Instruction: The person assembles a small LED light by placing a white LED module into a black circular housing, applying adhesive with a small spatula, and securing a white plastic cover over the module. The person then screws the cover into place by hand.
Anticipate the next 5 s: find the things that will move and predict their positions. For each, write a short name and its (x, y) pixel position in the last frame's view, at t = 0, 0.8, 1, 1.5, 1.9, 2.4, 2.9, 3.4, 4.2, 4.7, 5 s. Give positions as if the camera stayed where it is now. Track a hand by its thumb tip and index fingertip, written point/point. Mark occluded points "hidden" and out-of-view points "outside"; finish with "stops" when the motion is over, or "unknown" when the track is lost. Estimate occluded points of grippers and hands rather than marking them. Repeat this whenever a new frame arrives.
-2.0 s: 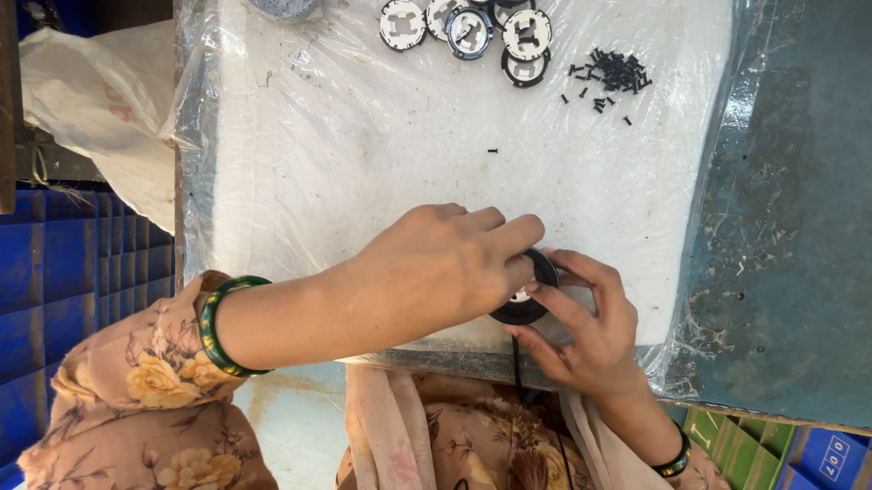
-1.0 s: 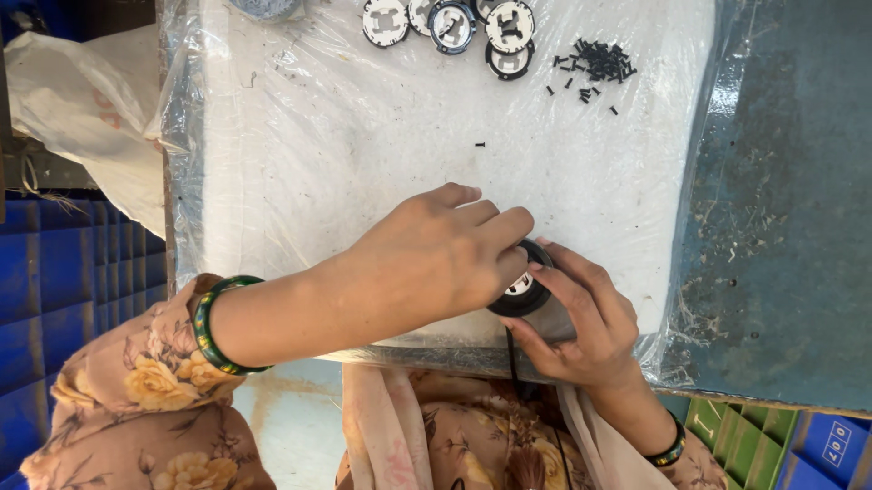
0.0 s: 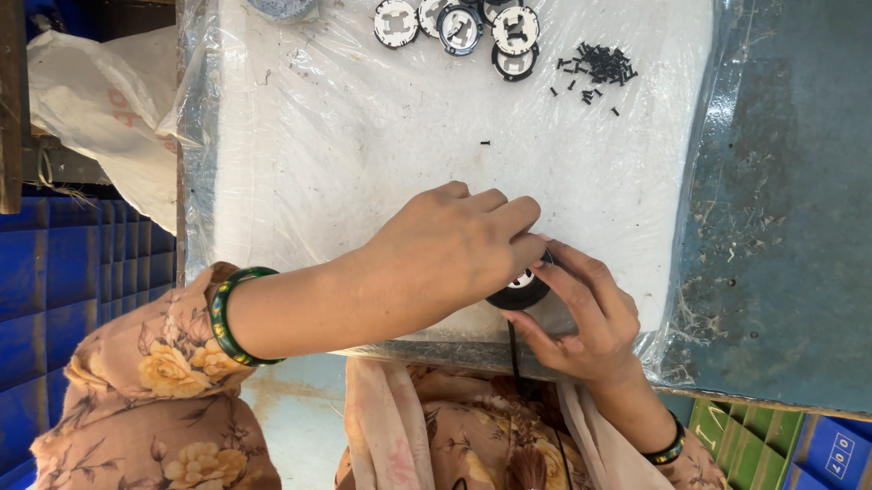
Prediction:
black round lamp housing with cable: (525, 280) (533, 280) (529, 276) (516, 240) (517, 227) (528, 233) (525, 240) (533, 257) (522, 263) (523, 269) (528, 274)
white round plastic cover: (520, 278) (524, 275) (525, 273) (528, 237) (532, 160) (532, 144) (536, 184) (523, 266) stops
left hand: (493, 269)/(513, 249) (485, 272)/(502, 255) (491, 277)/(495, 267) (504, 233)/(506, 215) (510, 144)/(518, 145) (500, 122)/(502, 139) (518, 184)/(542, 156) (508, 297)/(528, 257) (490, 279)/(489, 258) (524, 238)/(516, 235) (509, 253)/(511, 241)
right hand: (500, 303)/(540, 260) (501, 307)/(565, 263) (502, 301)/(563, 257) (514, 272)/(570, 218) (522, 263)/(572, 210) (533, 271)/(581, 211) (521, 279)/(570, 207) (514, 291)/(565, 225) (515, 296)/(553, 254) stops

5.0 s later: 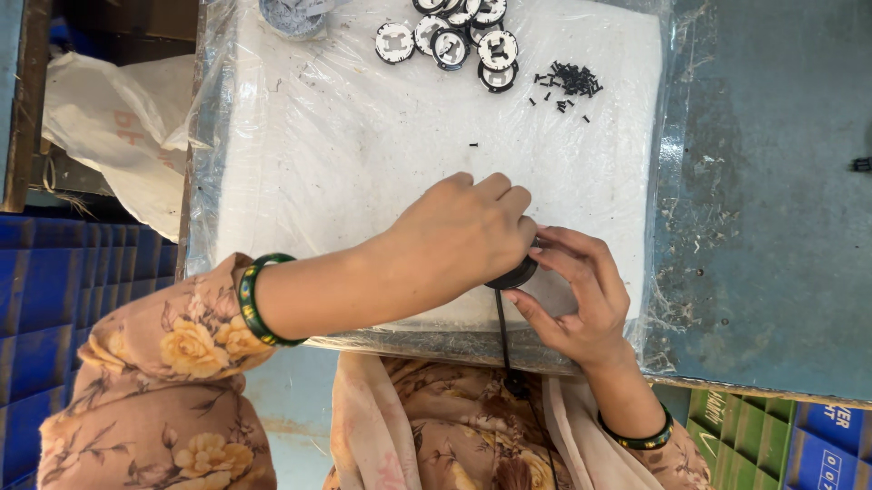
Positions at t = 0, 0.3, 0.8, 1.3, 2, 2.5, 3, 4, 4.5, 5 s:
black round lamp housing with cable: (515, 268) (505, 258) (519, 270) (528, 265) (514, 261) (517, 266) (523, 267) (512, 268) (546, 278) (546, 290)
left hand: (496, 248)/(498, 237) (479, 252)/(480, 235) (495, 257)/(491, 242) (473, 266)/(481, 249) (469, 264)/(479, 251) (474, 262)/(488, 246) (485, 265)/(492, 253) (485, 266)/(498, 243) (500, 279)/(504, 259) (503, 278)/(508, 246)
right hand: (502, 289)/(538, 249) (503, 290)/(533, 251) (503, 290)/(535, 252) (502, 292)/(535, 253) (500, 293)/(531, 252) (501, 295)/(532, 254) (502, 296)/(530, 260) (496, 296)/(510, 259) (506, 307)/(528, 278) (504, 306)/(556, 261)

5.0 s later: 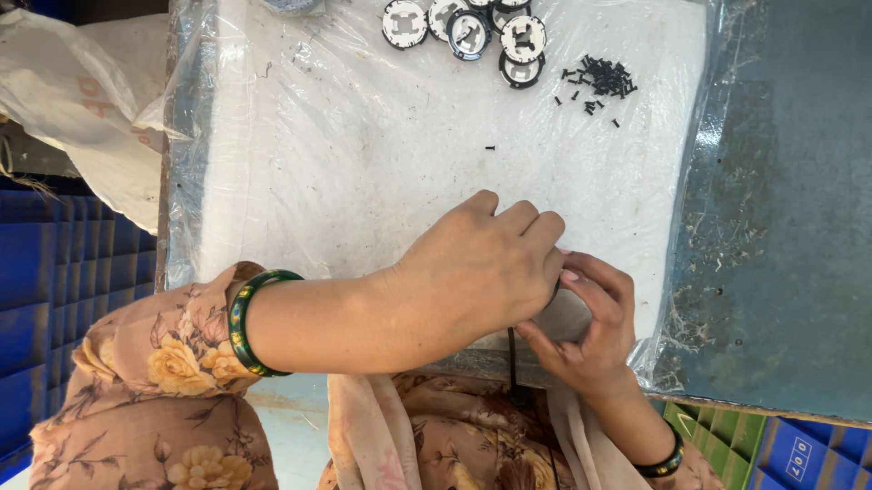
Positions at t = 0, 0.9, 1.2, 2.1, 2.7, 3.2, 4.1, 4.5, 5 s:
black round lamp housing with cable: (556, 304) (554, 305) (541, 295) (513, 277) (530, 285) (534, 284) (529, 281) (519, 271) (516, 273)
left hand: (512, 294)/(519, 260) (512, 292)/(514, 274) (499, 296)/(504, 271) (499, 271)/(504, 229) (511, 270)/(511, 240) (512, 275)/(515, 241) (508, 272)/(514, 253) (500, 261)/(509, 238) (497, 269)/(503, 245)
right hand: (509, 316)/(569, 275) (507, 315)/(564, 270) (499, 316)/(559, 273) (506, 307)/(540, 276) (519, 317)/(543, 289) (521, 311)/(550, 286) (518, 312)/(547, 288) (509, 300)/(537, 272) (503, 303)/(543, 276)

